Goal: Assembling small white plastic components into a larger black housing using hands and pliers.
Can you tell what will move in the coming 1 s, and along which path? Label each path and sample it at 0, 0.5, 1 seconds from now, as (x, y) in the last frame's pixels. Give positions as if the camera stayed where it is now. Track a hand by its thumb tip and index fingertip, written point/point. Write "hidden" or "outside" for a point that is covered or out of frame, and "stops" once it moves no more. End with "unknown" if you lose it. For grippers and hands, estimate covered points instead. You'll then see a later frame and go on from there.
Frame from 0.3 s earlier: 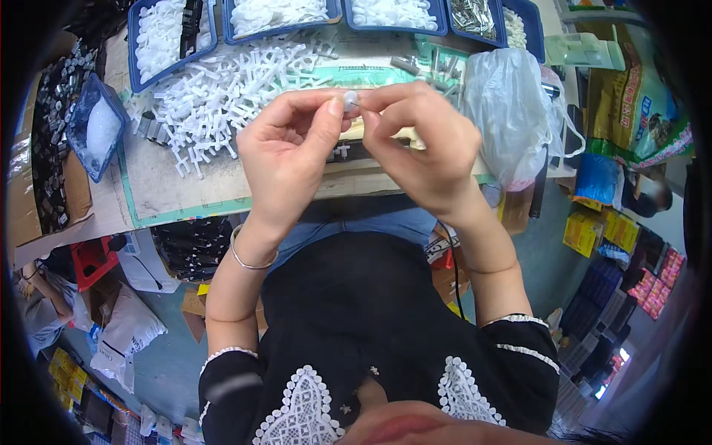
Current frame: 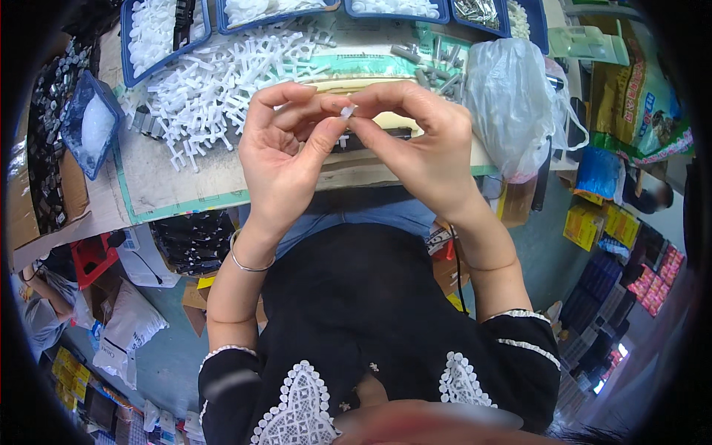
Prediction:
small white plastic component: (347, 112) (358, 141) (352, 141)
left hand: (337, 125)/(309, 91) (342, 176)/(334, 140) (361, 191)/(353, 148)
right hand: (360, 119)/(360, 104) (373, 149)/(374, 141) (369, 151)/(368, 141)

